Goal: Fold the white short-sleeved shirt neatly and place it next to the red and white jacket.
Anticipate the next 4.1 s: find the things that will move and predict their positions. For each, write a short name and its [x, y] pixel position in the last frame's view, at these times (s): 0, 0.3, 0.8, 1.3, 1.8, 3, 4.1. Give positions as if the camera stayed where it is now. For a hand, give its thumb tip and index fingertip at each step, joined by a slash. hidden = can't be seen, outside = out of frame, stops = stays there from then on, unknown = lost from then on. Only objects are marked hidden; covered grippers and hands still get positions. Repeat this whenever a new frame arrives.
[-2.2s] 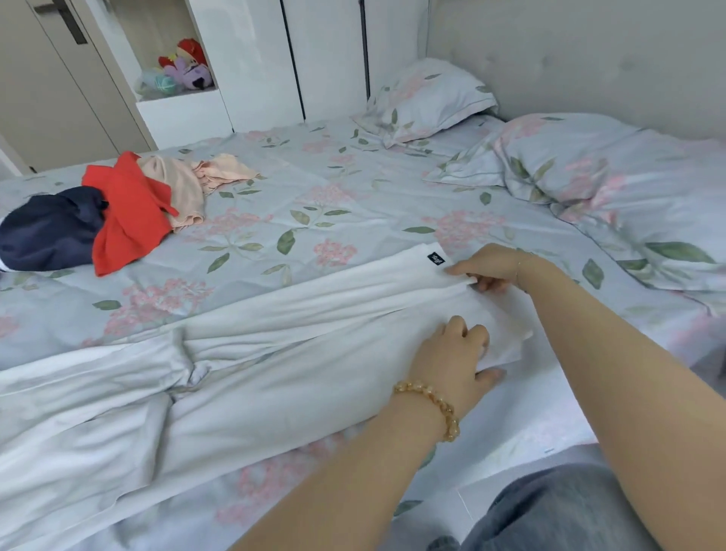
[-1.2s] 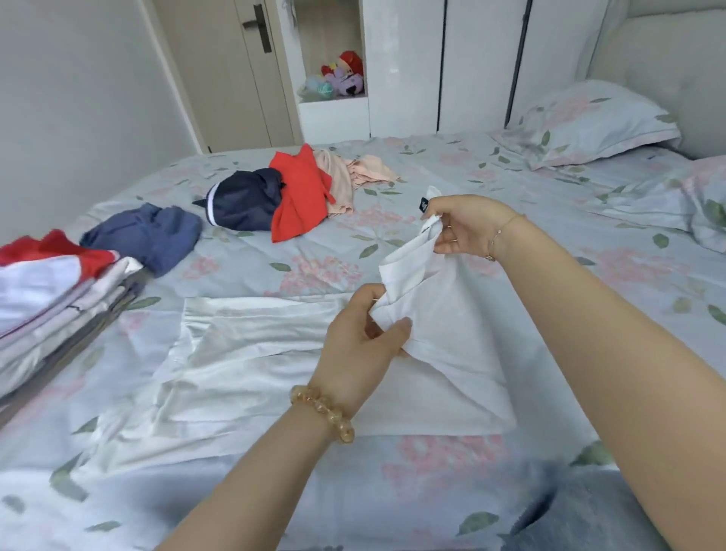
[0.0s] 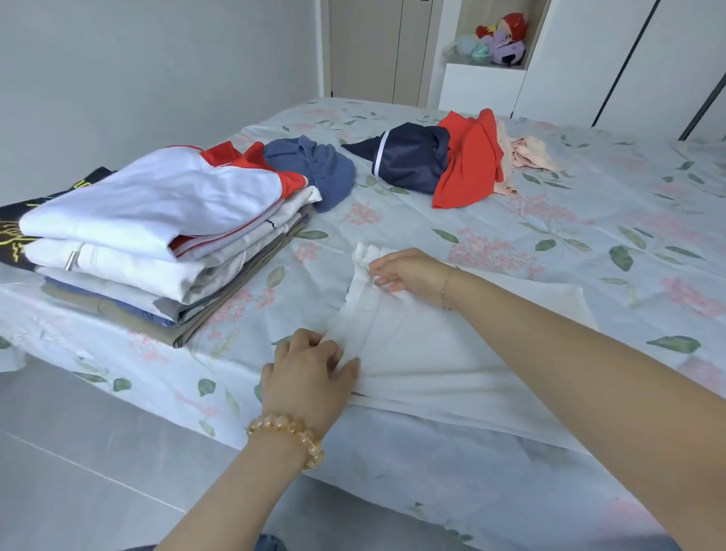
white short-sleeved shirt: [448, 352] [451, 347] [447, 353] [477, 328] [472, 335] [523, 220] [185, 199]
left hand: [357, 353]/[337, 375] [343, 360]/[302, 339] [344, 349]/[323, 345] [322, 298]/[342, 325] [300, 313]/[314, 334] [414, 122]/[433, 125] outside/[86, 11]
right hand: [379, 273]/[374, 273] [377, 264]/[386, 273] [359, 290]/[372, 282] [373, 381]/[377, 339] [346, 405]/[371, 335] outside/[617, 30] [267, 77]/[251, 94]

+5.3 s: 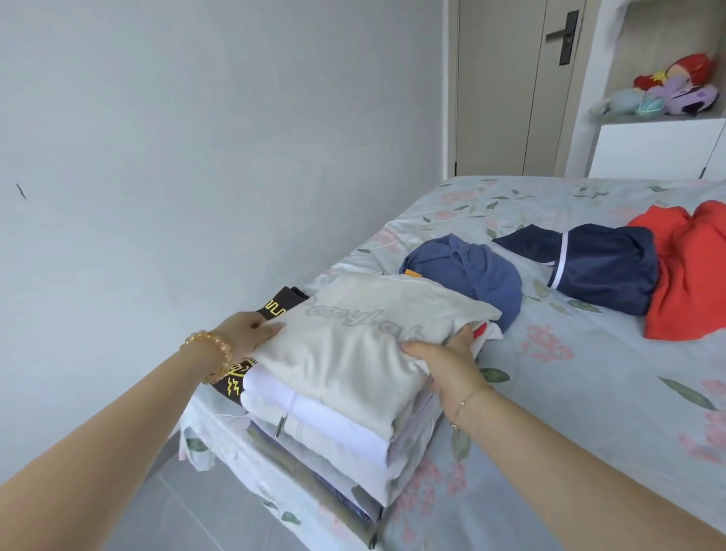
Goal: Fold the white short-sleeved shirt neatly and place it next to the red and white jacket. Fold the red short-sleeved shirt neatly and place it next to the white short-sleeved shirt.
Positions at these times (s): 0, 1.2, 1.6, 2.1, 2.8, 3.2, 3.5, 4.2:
white short-sleeved shirt: [363, 335] [457, 362] stops
red short-sleeved polo shirt: [686, 270] [686, 270] [686, 270] [701, 270] outside outside outside outside
left hand: [282, 323]/[256, 339] [553, 381]/[542, 330] [652, 433]/[634, 387] [649, 433]/[629, 390] [647, 433]/[624, 399] outside outside outside
right hand: [398, 345]/[448, 318] [625, 406]/[615, 357] outside [647, 331]/[687, 317] outside outside outside outside

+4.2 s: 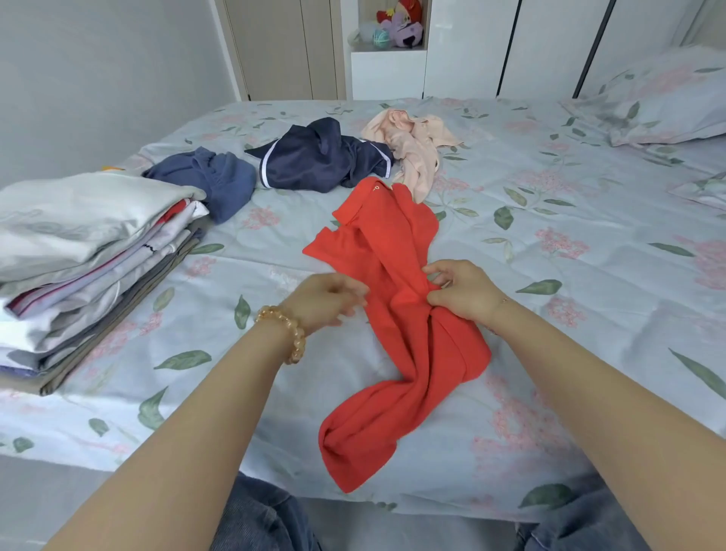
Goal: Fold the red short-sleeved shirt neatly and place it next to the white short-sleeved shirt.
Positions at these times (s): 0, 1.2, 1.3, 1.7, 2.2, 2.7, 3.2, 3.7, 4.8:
red short-sleeved polo shirt: [403, 312] [419, 353] [420, 356] [427, 357] [415, 349] [465, 296] hidden outside [386, 279]
left hand: [364, 302]/[366, 296] [294, 289]/[282, 302] [282, 307]/[277, 306] [354, 308]/[348, 296] [337, 258]/[338, 271] [377, 111]/[381, 139] unknown
right hand: [428, 300]/[421, 271] [506, 295]/[517, 301] [522, 320]/[528, 325] [480, 300]/[464, 287] [466, 242]/[460, 282] [593, 152]/[595, 159] unknown

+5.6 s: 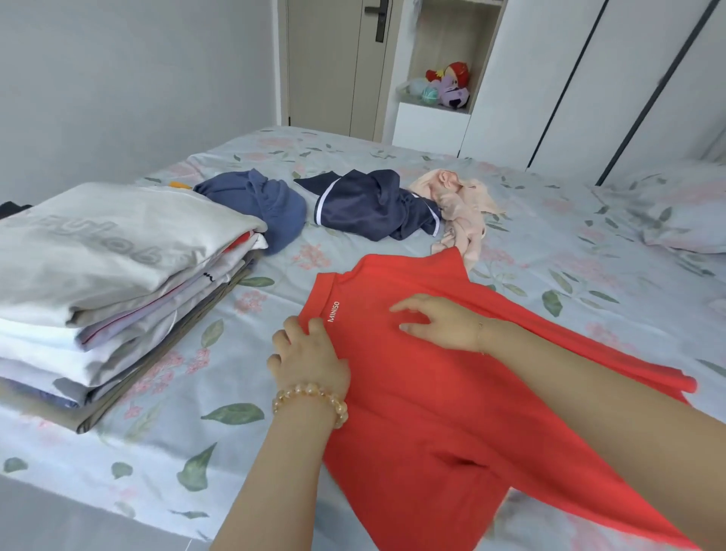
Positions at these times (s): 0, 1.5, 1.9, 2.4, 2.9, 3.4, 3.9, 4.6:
red short-sleeved polo shirt: [465, 392] [524, 428] [528, 415] [531, 382] [544, 393] [514, 388] [543, 414] [563, 412]
left hand: [343, 353]/[320, 318] [557, 356]/[565, 361] [537, 325]/[532, 318] [529, 278]/[525, 278] [563, 309]/[558, 293] [641, 440]/[628, 398] [564, 522]/[606, 513] [573, 488]/[587, 501]
right hand: [401, 326]/[388, 307] [696, 381]/[690, 376] [642, 371]/[667, 379] [633, 304]/[638, 314] [634, 323]/[662, 309] [687, 448]/[668, 417] outside outside

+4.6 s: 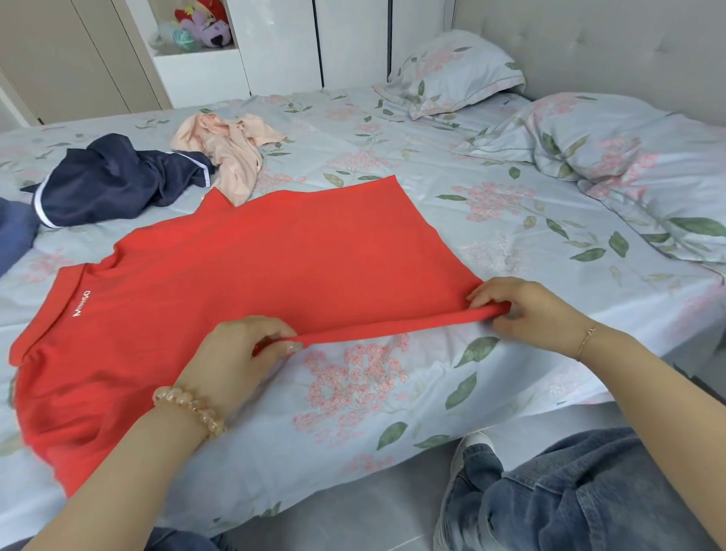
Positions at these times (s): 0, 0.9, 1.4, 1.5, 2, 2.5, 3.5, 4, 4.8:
red short-sleeved polo shirt: [250, 290] [256, 260] [243, 271] [237, 270] [249, 262] [213, 265] [221, 264] [237, 258] [243, 263]
left hand: [294, 345]/[300, 349] [284, 265]/[281, 267] [343, 288]/[334, 258] [341, 291]/[333, 257] [136, 321]/[149, 310] [41, 436]/[57, 379] [69, 344]/[44, 318] [114, 295]/[114, 295] [122, 321]/[118, 303]
right hand: [495, 327]/[469, 313] [422, 223]/[435, 230] [374, 270]/[370, 244] [386, 265]/[386, 237] [268, 341]/[242, 318] [162, 321]/[148, 322] [168, 256]/[214, 272] [166, 277]/[163, 261] [216, 315]/[171, 305]

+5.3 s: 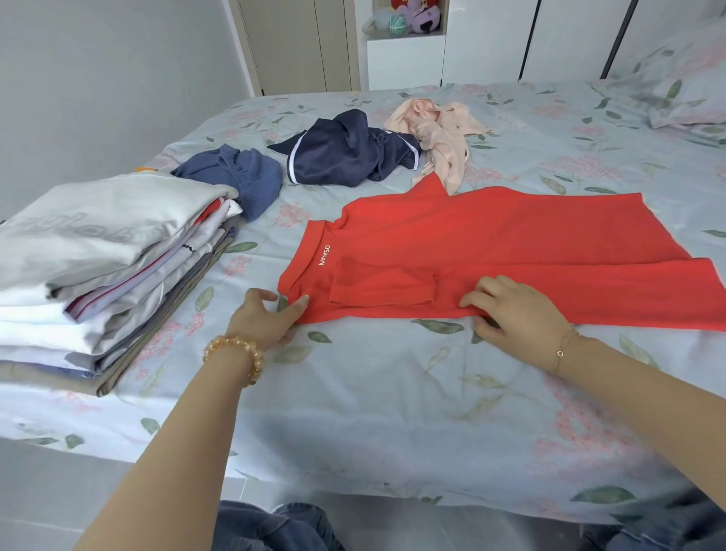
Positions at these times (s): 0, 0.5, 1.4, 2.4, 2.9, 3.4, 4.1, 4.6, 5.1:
red short-sleeved polo shirt: [482, 256] [487, 259] [477, 260] [538, 332] [519, 324] [516, 330] [534, 341] [523, 336] [496, 339]
left hand: [306, 293]/[280, 301] [287, 311]/[265, 298] [380, 309]/[408, 245] [321, 346]/[292, 317] [290, 348]/[265, 344] [465, 279]/[458, 257] [516, 236]/[503, 232] [543, 288]/[547, 285] [557, 295]/[559, 287]
right hand: [476, 319]/[464, 303] [494, 326]/[479, 314] outside/[725, 294] [700, 401]/[687, 344] [429, 399]/[413, 348] [604, 290]/[583, 276] [656, 240]/[655, 231] outside [709, 283]/[689, 265]

